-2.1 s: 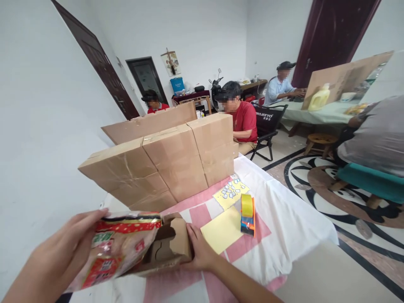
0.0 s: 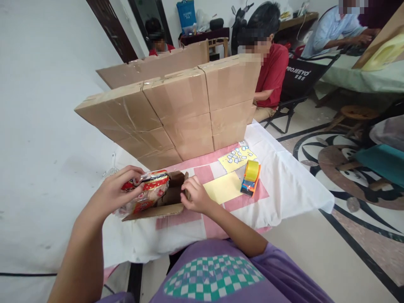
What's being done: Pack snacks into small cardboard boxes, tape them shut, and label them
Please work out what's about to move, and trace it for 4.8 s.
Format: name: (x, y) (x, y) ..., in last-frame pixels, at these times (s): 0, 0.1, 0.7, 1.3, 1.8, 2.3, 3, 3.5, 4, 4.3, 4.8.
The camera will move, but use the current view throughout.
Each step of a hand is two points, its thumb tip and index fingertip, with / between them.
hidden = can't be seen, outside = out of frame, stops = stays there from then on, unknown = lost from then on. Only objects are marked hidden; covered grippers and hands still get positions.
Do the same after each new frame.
red and clear snack bag: (149, 190) (153, 192) (173, 188) (164, 188) (160, 187) hidden hidden hidden (167, 187) (161, 204) hidden
small cardboard box: (159, 200) (161, 202) (166, 192) (163, 192) (159, 191) (167, 190) (168, 188) (168, 190) (165, 196) (165, 207) (168, 218)
left hand: (142, 184)/(138, 185) (147, 187)/(145, 187) (172, 187)/(176, 178) (154, 188)/(160, 184) (123, 224)/(123, 189) (151, 192)/(150, 182) (182, 198)/(171, 181) (158, 182)/(160, 175) (155, 179)/(159, 180) (154, 194)/(158, 193) (155, 219)/(160, 218)
right hand: (181, 195)/(179, 191) (189, 192)/(186, 188) (193, 191)/(193, 183) (183, 196)/(177, 194) (183, 192)/(189, 166) (185, 184)/(181, 182) (249, 177)/(250, 174) (183, 184)/(178, 175) (180, 186)/(178, 186) (164, 197)/(164, 201) (160, 215)/(160, 220)

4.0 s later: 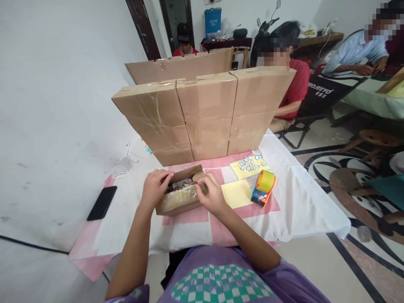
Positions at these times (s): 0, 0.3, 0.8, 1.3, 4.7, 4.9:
red and clear snack bag: (183, 183) (177, 200) hidden hidden (176, 222) (175, 226)
small cardboard box: (180, 192) (180, 204) (184, 215) (189, 218) (179, 219) (178, 222)
left hand: (172, 174)/(174, 176) (172, 188)/(174, 189) (172, 214)/(176, 213) (181, 220)/(173, 229) (160, 216)/(152, 223) (159, 210)/(151, 217)
right hand: (197, 184)/(195, 184) (180, 194)/(180, 197) (177, 211)/(174, 215) (180, 221)/(177, 220) (172, 234)/(177, 226) (174, 235)/(179, 228)

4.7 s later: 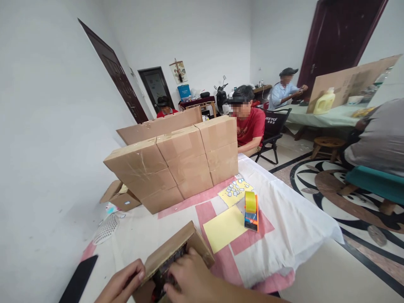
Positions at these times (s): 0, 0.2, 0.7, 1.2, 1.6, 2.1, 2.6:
red and clear snack bag: (165, 274) (164, 279) (165, 243) (166, 243) (165, 244) (164, 242) (164, 239)
small cardboard box: (169, 269) (168, 273) (167, 250) (165, 246) (165, 246) (165, 244) (164, 241)
left hand: (146, 268)/(138, 285) (145, 261)/(137, 275) (140, 237)/(140, 240) (161, 268)/(160, 266) (165, 276)/(164, 276) (166, 275)/(166, 275) (172, 262)/(174, 260)
right hand: (163, 292)/(168, 281) (165, 293)/(170, 283) (174, 287)/(167, 273) (178, 282)/(170, 281) (172, 268)/(175, 278) (173, 265)/(178, 273) (175, 262)/(180, 270)

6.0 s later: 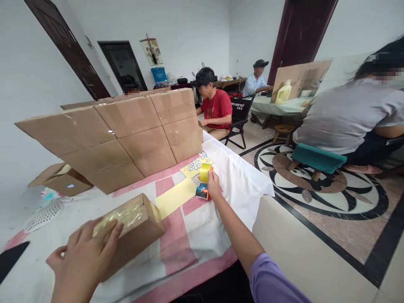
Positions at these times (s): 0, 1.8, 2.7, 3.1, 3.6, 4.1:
small cardboard box: (120, 234) (111, 242) stops
orange and blue tape dispenser with yellow roll: (205, 181) hidden hidden (206, 200) hidden hidden
strip of clear tape: hidden hidden hidden (192, 224) (186, 233) (180, 238)
left hand: (114, 224)/(113, 220) (203, 204)/(203, 213) (202, 216)/(199, 226) (194, 222)/(193, 231) (190, 232)/(187, 239) (183, 236)/(183, 240)

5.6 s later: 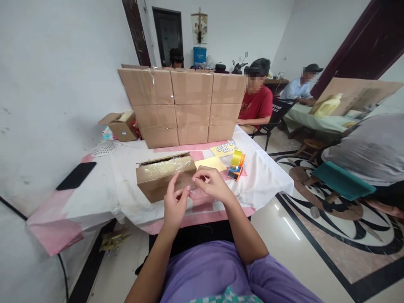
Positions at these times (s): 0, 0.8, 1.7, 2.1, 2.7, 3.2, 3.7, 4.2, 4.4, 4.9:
small cardboard box: (165, 176) (168, 175) (169, 174) (168, 174) (166, 171) (165, 170) (166, 168) (164, 168) (164, 168) (160, 166)
strip of clear tape: (186, 178) (169, 161) (168, 163) (168, 163) hidden hidden hidden hidden hidden hidden
small white label with blue border: hidden hidden hidden hidden hidden hidden hidden hidden (231, 140) (204, 150)
left hand: (187, 185)/(178, 174) (171, 177)/(166, 164) (173, 178)/(178, 168) (176, 179)/(181, 166) (183, 178)/(183, 163) (181, 181)/(183, 161) (183, 179)/(184, 159) (183, 179)/(184, 159) (182, 179)/(183, 159) (178, 177)/(178, 156)
right hand: (194, 176)/(194, 182) (172, 154)/(177, 159) (175, 160)/(180, 160) (176, 155)/(183, 151) (228, 139)/(226, 141) (230, 145)/(226, 145) (228, 147)/(226, 148) (232, 145)/(228, 146) (232, 140)/(230, 141) (204, 148)/(205, 147)

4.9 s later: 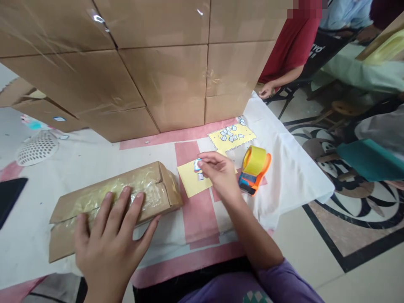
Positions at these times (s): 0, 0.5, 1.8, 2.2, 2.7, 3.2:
small white label with blue border: (198, 165) (205, 165) (198, 167) (177, 184) (176, 185) (174, 186)
small white label with blue border: (201, 176) (215, 171) stops
right hand: (197, 162)/(199, 156) (205, 162)/(206, 161) (201, 164)/(203, 163) (176, 183)/(177, 182) (175, 181)/(177, 180) (175, 186)/(175, 185)

